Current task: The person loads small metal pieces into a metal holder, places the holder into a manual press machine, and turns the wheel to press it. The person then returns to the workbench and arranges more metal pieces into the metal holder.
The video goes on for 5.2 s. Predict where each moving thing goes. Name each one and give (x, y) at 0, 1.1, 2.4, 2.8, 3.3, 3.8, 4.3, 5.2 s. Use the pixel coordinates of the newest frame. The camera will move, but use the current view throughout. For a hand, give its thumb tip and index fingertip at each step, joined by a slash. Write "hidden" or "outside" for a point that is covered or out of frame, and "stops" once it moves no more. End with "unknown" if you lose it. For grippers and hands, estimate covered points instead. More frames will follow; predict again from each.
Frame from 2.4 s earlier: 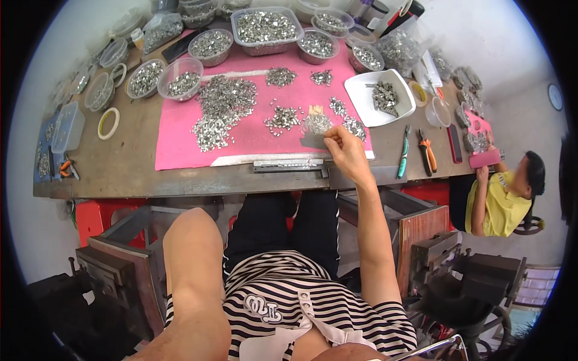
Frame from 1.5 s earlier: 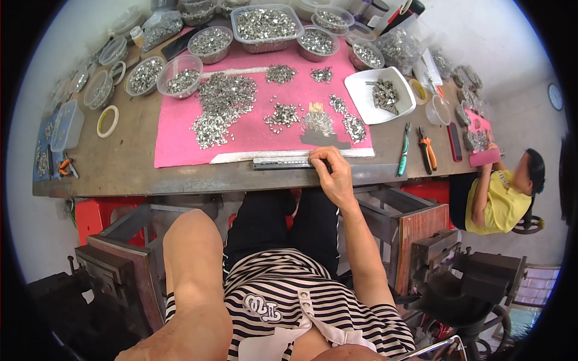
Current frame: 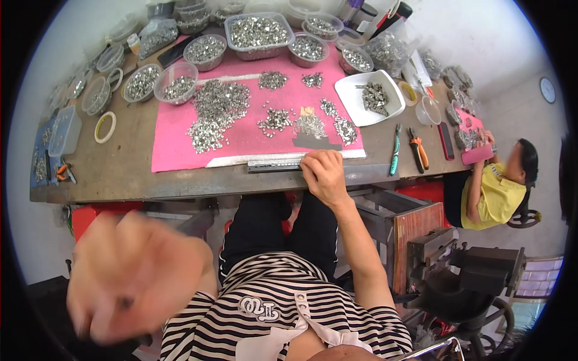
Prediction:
hinged metal holder: (282, 165) (270, 161) (420, 252) (426, 253) (426, 256) (429, 256) (429, 255) (430, 246)
left hand: (112, 341)/(105, 326) (242, 170)/(241, 155) (432, 241)/(437, 237) (412, 273)/(436, 244) (412, 271)/(436, 246) (417, 270)/(439, 247) (417, 270)/(438, 246) (434, 246)/(448, 242)
right hand: (300, 165)/(302, 161) (301, 178)/(302, 154) (406, 253)/(416, 267) outside (463, 360)/outside outside (485, 354)/(482, 357) (485, 356)/(492, 359)

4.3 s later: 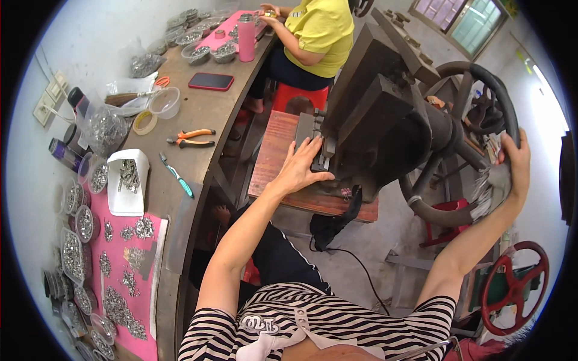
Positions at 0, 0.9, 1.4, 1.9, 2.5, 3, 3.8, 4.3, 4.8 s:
hinged metal holder: (322, 153) (316, 145) (316, 153) (204, 231) (166, 284) (163, 285) (162, 283) (164, 279) (162, 308)
left hand: (330, 179)/(318, 138) (316, 142)/(322, 119) (313, 161)/(310, 149) (203, 245)/(193, 241) (169, 292)/(159, 291) (174, 291)/(162, 289) (161, 295)/(153, 290) (165, 291)/(156, 288) (170, 334)/(171, 326)
right hand: (502, 133)/(503, 134) (506, 131)/(516, 119) (517, 179)/(518, 164) (499, 320)/(437, 320) unknown

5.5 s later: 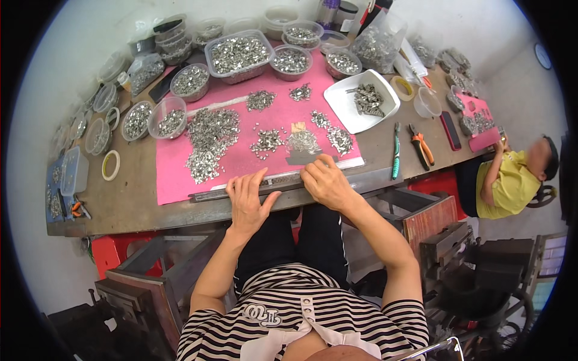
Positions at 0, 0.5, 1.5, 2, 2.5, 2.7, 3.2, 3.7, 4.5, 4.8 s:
right hand: (307, 178)/(303, 173) (352, 150)/(351, 146) (343, 157)/(344, 155) (320, 170)/(322, 167) (310, 175)/(309, 171) (309, 174)/(309, 171) (316, 148)/(318, 145) (315, 114)/(318, 113) (318, 158)/(316, 159) (321, 159)/(318, 160)

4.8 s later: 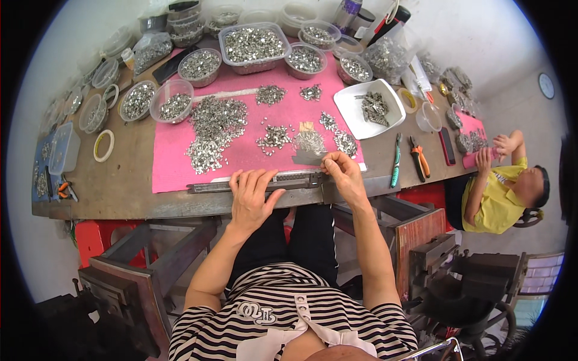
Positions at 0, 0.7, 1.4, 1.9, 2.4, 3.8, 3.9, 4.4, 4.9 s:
right hand: (325, 160)/(322, 161) (306, 179)/(307, 175) unknown

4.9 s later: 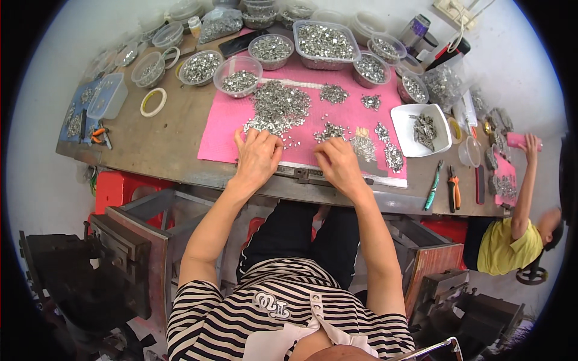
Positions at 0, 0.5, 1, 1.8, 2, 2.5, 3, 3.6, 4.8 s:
left hand: (278, 148)/(278, 147) (285, 150)/(286, 147) (323, 177)/(323, 173) (331, 176)/(329, 165) (331, 176)/(329, 165) (329, 175)/(329, 164) (282, 153)/(281, 145) (275, 152)/(274, 149) (275, 155)/(273, 155)
right hand: (319, 154)/(317, 151) (298, 142)/(302, 138) (338, 178)/(341, 175) (342, 177)/(343, 172) (342, 177)/(343, 172) (343, 176)/(343, 172) (333, 175)/(337, 170) (295, 144)/(299, 144) (317, 158)/(317, 155)

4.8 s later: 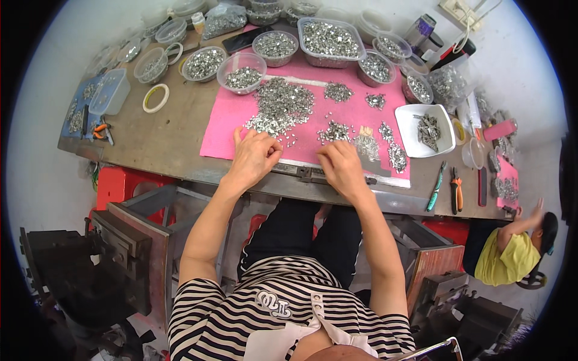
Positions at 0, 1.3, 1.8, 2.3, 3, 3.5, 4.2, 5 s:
left hand: (278, 153)/(276, 153) (279, 153)/(278, 152) (322, 169)/(321, 166) (340, 179)/(340, 174) (286, 146)/(286, 143) (285, 143)/(285, 141) (344, 178)/(344, 174) (332, 173)/(332, 154)
right hand: (321, 157)/(321, 153) (296, 144)/(298, 141) (352, 174)/(356, 171) (351, 177)/(354, 174) (357, 174)/(361, 170) (363, 173)/(365, 171) (362, 172)/(364, 170) (354, 164)/(357, 158)

